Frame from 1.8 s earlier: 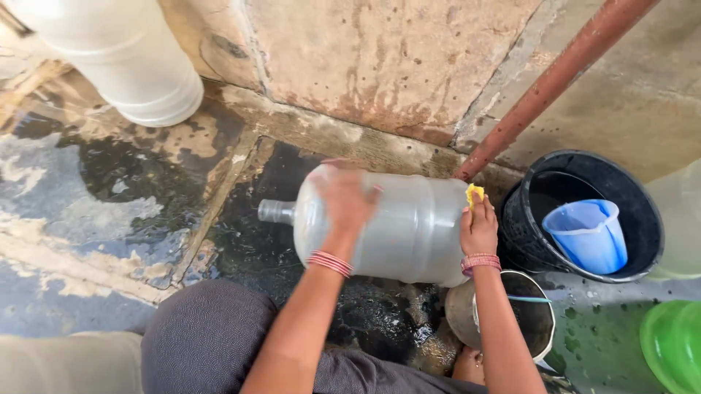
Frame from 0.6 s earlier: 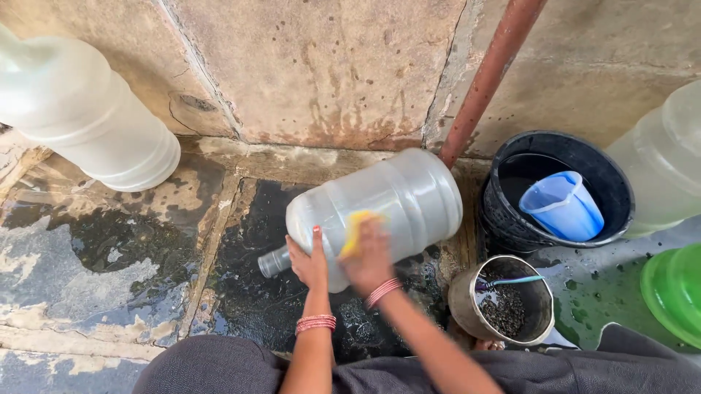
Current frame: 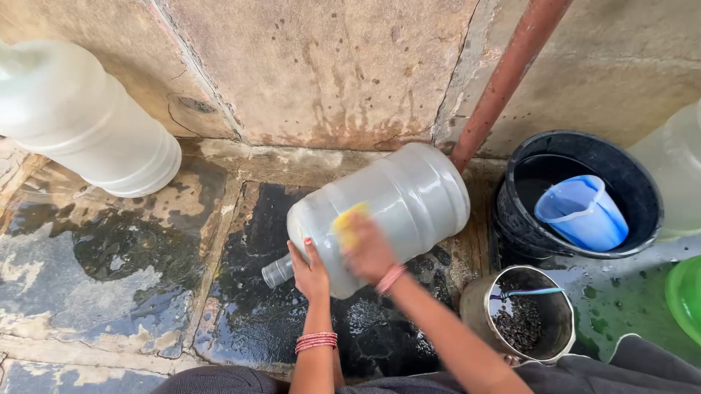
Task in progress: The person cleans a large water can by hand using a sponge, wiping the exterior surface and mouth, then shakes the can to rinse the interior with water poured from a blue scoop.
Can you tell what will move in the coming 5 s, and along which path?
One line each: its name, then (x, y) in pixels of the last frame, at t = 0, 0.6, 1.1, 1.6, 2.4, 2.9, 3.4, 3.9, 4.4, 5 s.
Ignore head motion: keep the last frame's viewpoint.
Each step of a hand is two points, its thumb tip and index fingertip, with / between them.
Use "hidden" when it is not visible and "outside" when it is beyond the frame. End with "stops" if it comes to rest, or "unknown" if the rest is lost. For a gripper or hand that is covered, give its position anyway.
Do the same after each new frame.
large clear plastic water can: (378, 217) (383, 224) (378, 221) (375, 240) (384, 232) (375, 231) (379, 228) (376, 241) (379, 237) (382, 231)
yellow sponge: (350, 224) (341, 208) (471, 197) (431, 187) (346, 230) (462, 209) (416, 220) (475, 209) (331, 255) (337, 264)
left hand: (309, 242)/(288, 242) (309, 253)/(289, 246) (312, 253)/(291, 239) (318, 243)/(286, 235) (314, 228)/(293, 217) (313, 228)/(290, 216) (314, 226)/(292, 214) (323, 248)/(280, 239) (312, 237)/(288, 225) (315, 233)/(293, 221)
right hand: (347, 250)/(352, 221) (339, 218)/(347, 194) (471, 189)/(474, 185) (425, 185)/(447, 172) (338, 255)/(345, 223) (446, 215)/(474, 200) (403, 238)/(420, 211) (472, 201)/(472, 213) (332, 286)/(329, 259) (326, 303)/(327, 268)

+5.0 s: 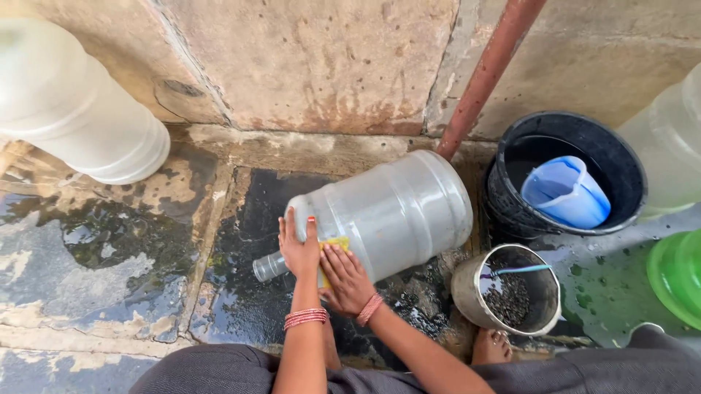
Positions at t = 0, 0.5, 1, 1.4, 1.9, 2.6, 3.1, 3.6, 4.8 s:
large clear plastic water can: (378, 217) (370, 209) (373, 221) (372, 221) (370, 215) (380, 234) (372, 227) (368, 237) (384, 223)
yellow sponge: (334, 250) (465, 194) (404, 197) (449, 227) (450, 205) (454, 176) (427, 169) (428, 175) (323, 189)
left hand: (312, 219)/(289, 207) (310, 243)/(276, 232) (310, 227)/(281, 224) (309, 223)/(281, 217) (309, 218)/(283, 210) (330, 234)/(280, 244) (312, 216)/(270, 216) (318, 254)/(277, 250) (309, 196)/(295, 186)
right hand: (323, 288)/(324, 253) (466, 190)/(462, 191) (392, 221)/(406, 204) (423, 243)/(446, 223) (433, 215)/(458, 201) (440, 183)/(463, 169) (424, 185)/(427, 161) (418, 185)/(429, 170) (323, 215)/(320, 193)

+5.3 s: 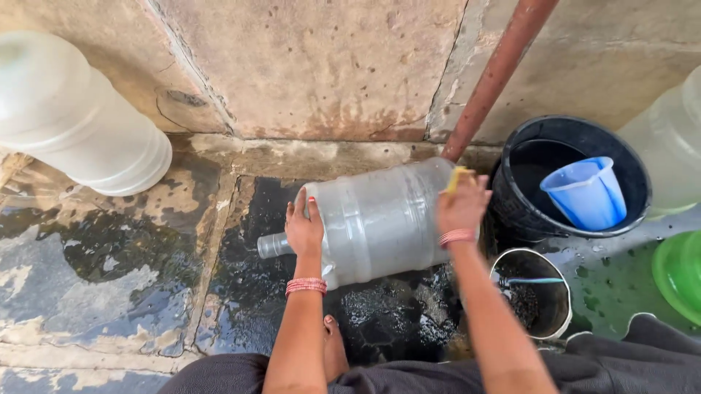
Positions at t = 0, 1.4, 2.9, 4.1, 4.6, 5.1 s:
yellow sponge: (458, 180) (477, 210) (329, 264) (331, 244) (393, 218) (453, 215)
left hand: (312, 200)/(302, 189) (314, 232)/(297, 215) (323, 209)/(315, 199) (316, 215)/(292, 203) (318, 212)/(297, 199) (315, 212)/(294, 198)
right hand: (445, 193)/(462, 172) (462, 213)/(488, 197) (328, 291)/(322, 261) (325, 280)/(328, 241) (381, 242)/(399, 217) (442, 235)/(459, 213)

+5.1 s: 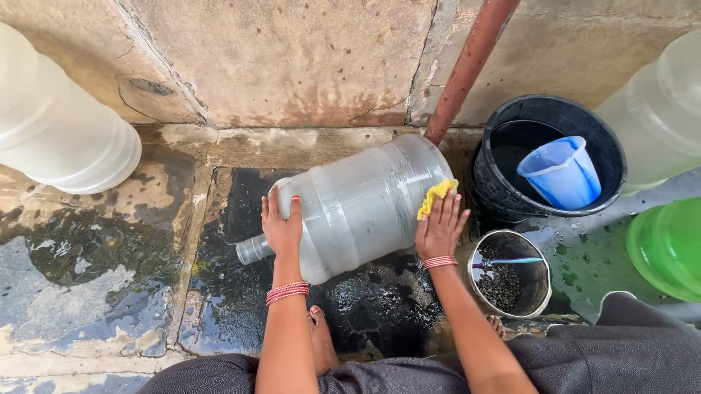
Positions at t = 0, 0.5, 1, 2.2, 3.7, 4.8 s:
large clear plastic water can: (359, 206) (362, 207) (368, 214) (356, 270) (418, 231) (396, 218)
yellow sponge: (436, 197) (385, 210) (508, 260) (522, 314) stops
left hand: (296, 199)/(274, 186) (297, 200)/(275, 187) (257, 227)/(240, 238) (280, 158)/(250, 129) (485, 239)/(410, 152) (385, 139)/(340, 93)
right hand: (425, 217)/(442, 195) (384, 232)/(393, 207) (494, 229)/(510, 223) (450, 230)/(420, 227) (469, 236)/(434, 230) (482, 218)/(449, 211)

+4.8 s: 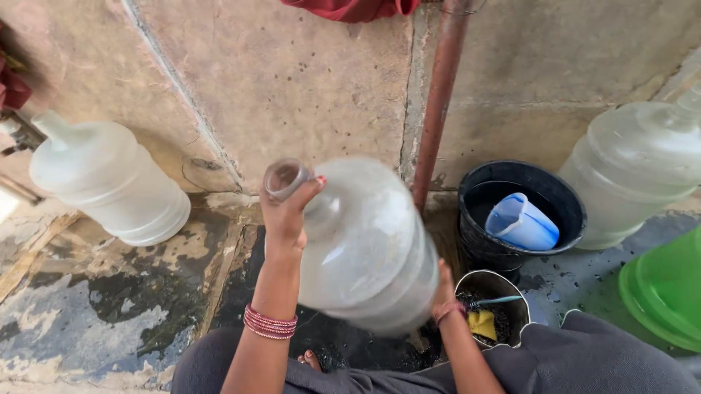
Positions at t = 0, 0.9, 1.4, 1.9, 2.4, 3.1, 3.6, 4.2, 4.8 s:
large clear plastic water can: (359, 246) (331, 208) (343, 265) (335, 271) (339, 277) (335, 247) (356, 255) (337, 255) (345, 300)
left hand: (319, 181)/(297, 160) (177, 242)/(163, 174) (266, 188)/(258, 178) (256, 192)/(248, 182) (276, 194)/(268, 186) (262, 205)/(247, 181) (260, 197)/(250, 192) (254, 190)/(242, 182) (267, 196)/(260, 195)
right hand: (444, 256)/(423, 254) (487, 238)/(436, 243) (456, 261)/(439, 249) (432, 267)/(409, 262) (425, 278)/(401, 276) (435, 258)/(415, 256) (453, 261)/(431, 259) (431, 259)/(415, 255) (420, 284)/(407, 291)

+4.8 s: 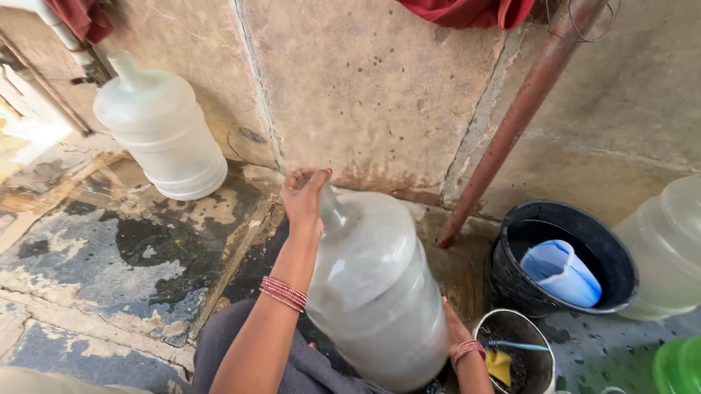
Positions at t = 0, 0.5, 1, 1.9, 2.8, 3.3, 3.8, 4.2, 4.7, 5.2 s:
large clear plastic water can: (372, 287) (372, 256) (413, 186) (375, 249) (506, 213) (545, 135) (502, 221) (515, 178) (499, 190) (493, 189)
left hand: (325, 164)/(317, 161) (306, 152)/(298, 149) (246, 140)/(240, 126) (286, 161)/(272, 163) (322, 183)/(330, 208) (280, 166)/(295, 144) (324, 181)/(333, 211) (304, 159)/(313, 150) (302, 167)/(313, 170) (300, 171)/(304, 164)
right hand: (447, 288)/(428, 291) (448, 275)/(428, 276) (554, 249)/(505, 224) (478, 266)/(465, 267) (692, 214)/(666, 216) outside (672, 215)/(655, 213) outside/(660, 206) outside/(674, 201) (666, 224)/(641, 196)

